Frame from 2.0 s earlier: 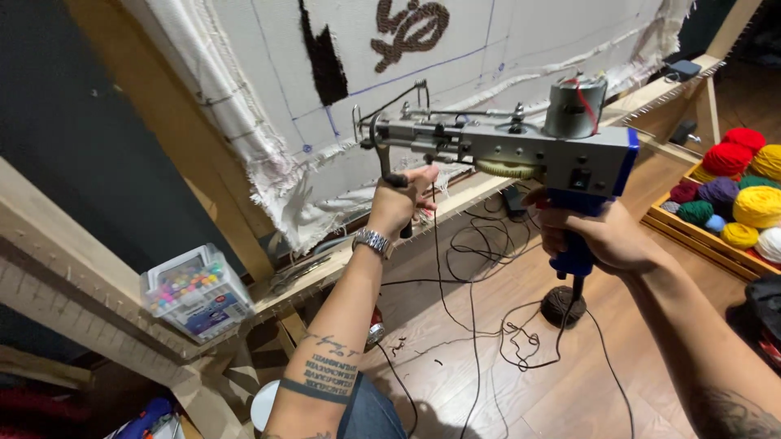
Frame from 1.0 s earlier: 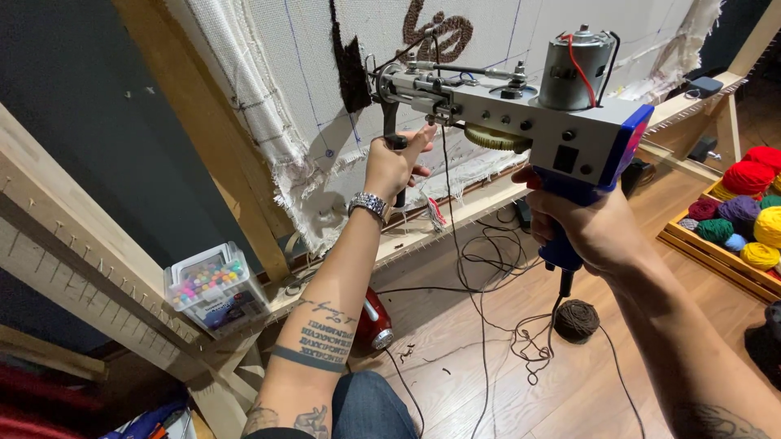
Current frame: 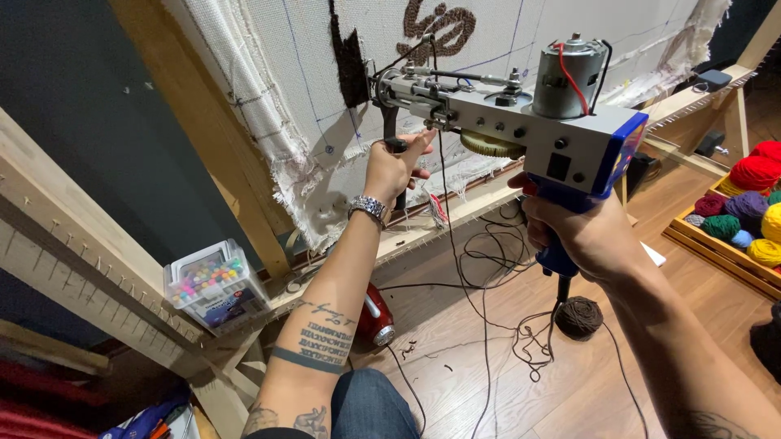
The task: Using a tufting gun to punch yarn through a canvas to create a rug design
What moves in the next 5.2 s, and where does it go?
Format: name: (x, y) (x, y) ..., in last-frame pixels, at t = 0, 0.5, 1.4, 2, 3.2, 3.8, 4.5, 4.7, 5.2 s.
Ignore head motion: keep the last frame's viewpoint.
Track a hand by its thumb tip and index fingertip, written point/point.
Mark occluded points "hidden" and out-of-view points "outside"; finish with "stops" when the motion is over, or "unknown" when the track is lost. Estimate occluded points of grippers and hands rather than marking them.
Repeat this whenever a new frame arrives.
grey and blue tufting gun: (526, 127) (480, 125) (479, 112) (479, 104) (553, 103) (595, 138) (532, 154) (528, 153) (497, 159)
left hand: (424, 138)/(425, 139) (399, 133)/(396, 146) (386, 113)/(383, 129) (383, 105)/(380, 124) (438, 125)/(455, 110) (475, 144)/(479, 148) (448, 178)/(448, 180) (448, 178)/(450, 170) (427, 157)/(431, 151)
right hand: (525, 207)/(517, 187) (481, 187)/(485, 197) (476, 179)/(470, 179) (473, 171)/(468, 170) (538, 181)/(531, 155) (571, 214)/(562, 181) (528, 214)/(518, 194) (525, 214)/(515, 194) (502, 212)/(514, 207)

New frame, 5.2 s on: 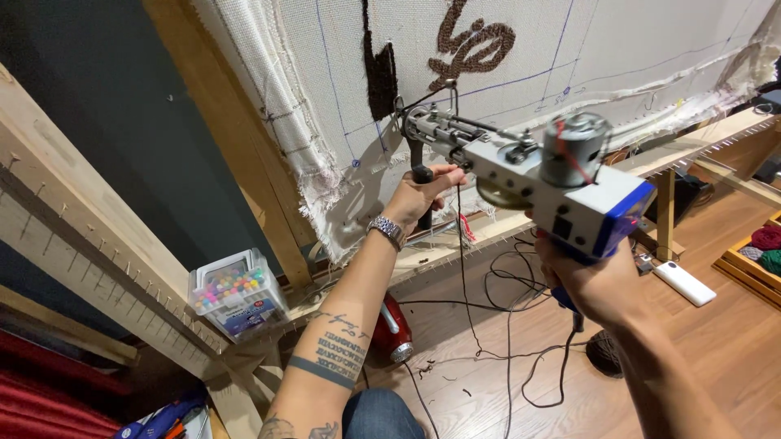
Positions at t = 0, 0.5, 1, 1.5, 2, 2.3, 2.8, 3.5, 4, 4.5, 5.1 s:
grey and blue tufting gun: (533, 183) (566, 197) (562, 196) (541, 181) (508, 188) (502, 182) (505, 174) (507, 168) (535, 185) (581, 201) (632, 218)
left hand: (456, 176)/(462, 169) (475, 188)/(474, 183) (472, 187)/(472, 181) (460, 176)/(460, 172) (398, 167)/(390, 174) (397, 165)/(389, 175) (395, 158)/(388, 166) (394, 151)/(387, 161) (446, 164)/(437, 163) (485, 189)/(475, 165) (509, 200)/(516, 198)
right hand: (536, 242)/(550, 237) (558, 256)/(553, 234) (551, 255)/(549, 236) (532, 245)/(532, 224) (502, 243)/(494, 264) (496, 245)/(485, 235) (492, 236)/(485, 227) (492, 229)/(489, 223) (516, 249)/(510, 231) (562, 264)/(554, 245) (604, 280)/(594, 259)

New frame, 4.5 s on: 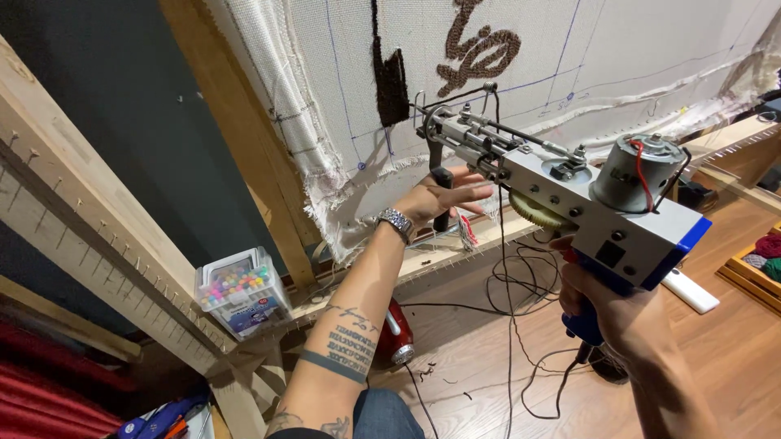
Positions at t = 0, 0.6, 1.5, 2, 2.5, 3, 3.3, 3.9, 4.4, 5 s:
grey and blue tufting gun: (581, 204) (631, 220) (650, 191) (586, 177) (561, 169) (518, 172) (515, 170) (524, 158) (526, 149) (530, 137)
left hand: (487, 191)/(477, 168) (510, 202)/(518, 200) (512, 186)/(520, 185) (489, 192)/(486, 201) (479, 181)/(481, 185) (443, 161)/(435, 170) (448, 155)/(431, 168) (443, 147)/(426, 158) (434, 136)/(422, 145) (437, 121)/(420, 138)
right hand: (562, 265)/(554, 245) (603, 281)/(594, 260) (624, 268)/(608, 244) (574, 252)/(566, 234) (551, 244)/(544, 224) (516, 238)/(508, 230) (510, 232)/(499, 231) (513, 217)/(507, 213) (520, 207)/(510, 201) (523, 202)/(517, 197)

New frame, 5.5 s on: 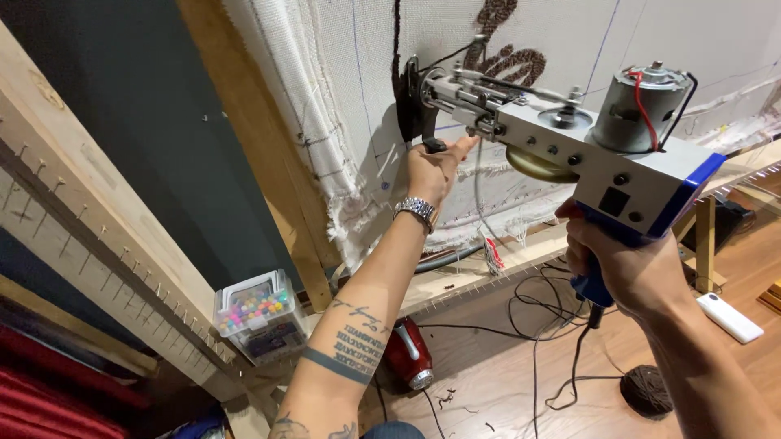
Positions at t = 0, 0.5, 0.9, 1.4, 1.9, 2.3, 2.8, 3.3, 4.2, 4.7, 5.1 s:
grey and blue tufting gun: (580, 152) (584, 138) (654, 168) (705, 196) (767, 207) outside (780, 203) (780, 205) (665, 216) (641, 200) (623, 200)
left hand: (466, 138)/(446, 149) (464, 128)/(464, 122) (511, 163)/(509, 140) (536, 193)/(551, 169) (584, 205)/(588, 209) (610, 208)/(592, 213) (444, 147)/(441, 119) (479, 183)/(449, 164) (551, 232)/(547, 240) (529, 213)/(529, 218) (522, 212)/(521, 206)
right hand: (573, 224)/(564, 216) (575, 215)/(569, 206) (636, 246)/(617, 214) (680, 277)/(650, 243) (736, 284)/(698, 260) (750, 283)/(703, 246) (762, 289)/(714, 250) (761, 291)/(718, 260) (686, 301)/(656, 266) (656, 282)/(634, 255) (637, 278)/(622, 252)

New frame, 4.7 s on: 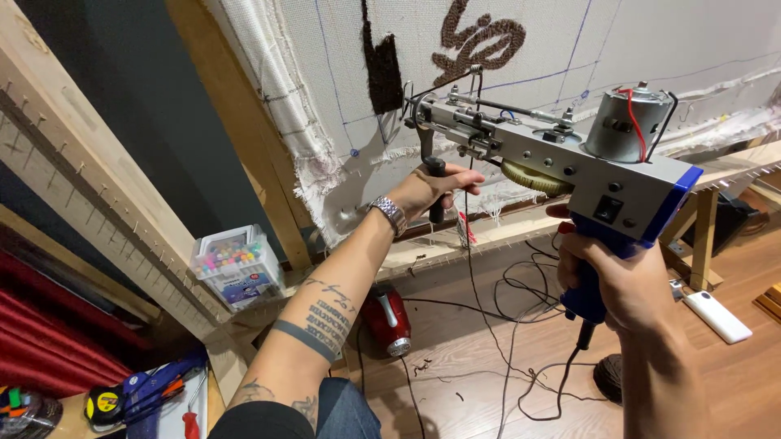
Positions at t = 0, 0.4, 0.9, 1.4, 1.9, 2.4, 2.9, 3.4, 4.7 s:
grey and blue tufting gun: (572, 163) (558, 163) (524, 167) (500, 162) (500, 161) (540, 158) (592, 173) (648, 161) (579, 142)
left hand: (479, 176)/(482, 183) (472, 175)/(478, 171) (461, 160)/(450, 157) (453, 153)/(444, 151) (448, 144)/(440, 141) (458, 150)/(455, 153) (492, 172)/(491, 177) (467, 139)/(454, 143) (484, 156)/(492, 162)
right hand: (562, 235)/(552, 213) (547, 231)/(542, 209) (520, 237)/(518, 234) (487, 220)/(479, 230) (483, 217)/(474, 215) (516, 218)/(512, 189) (573, 236)/(561, 209) (620, 238)/(599, 208) (557, 216)/(550, 192)

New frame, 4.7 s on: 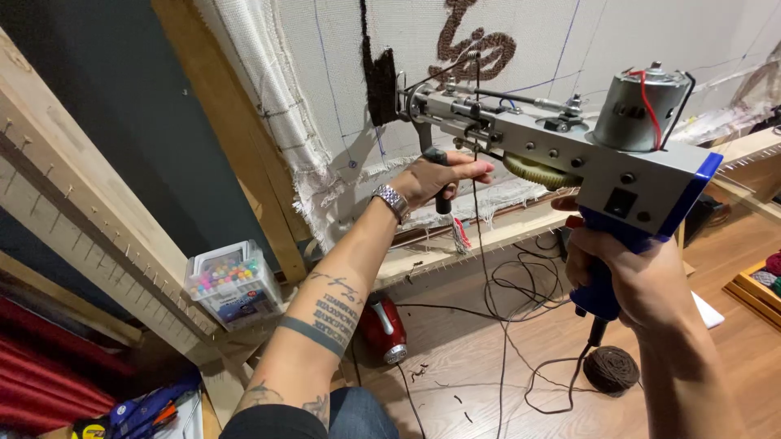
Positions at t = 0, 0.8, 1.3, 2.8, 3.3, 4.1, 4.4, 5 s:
grey and blue tufting gun: (582, 155) (556, 146) (521, 143) (514, 143) (560, 153) (550, 162) (520, 156) (500, 148)
left hand: (485, 167)/(491, 173) (479, 159)/(480, 173) (457, 144)/(461, 150) (439, 129)/(436, 131) (450, 147)/(451, 137) (441, 154)/(447, 144) (443, 140)/(439, 146) (434, 129)/(431, 130)
right hand: (570, 229)/(561, 205) (545, 226)/(539, 199) (511, 215)/(511, 198) (507, 205)/(499, 200) (536, 221)/(524, 204) (527, 235)/(518, 217) (505, 225)/(510, 210) (493, 215)/(483, 208)

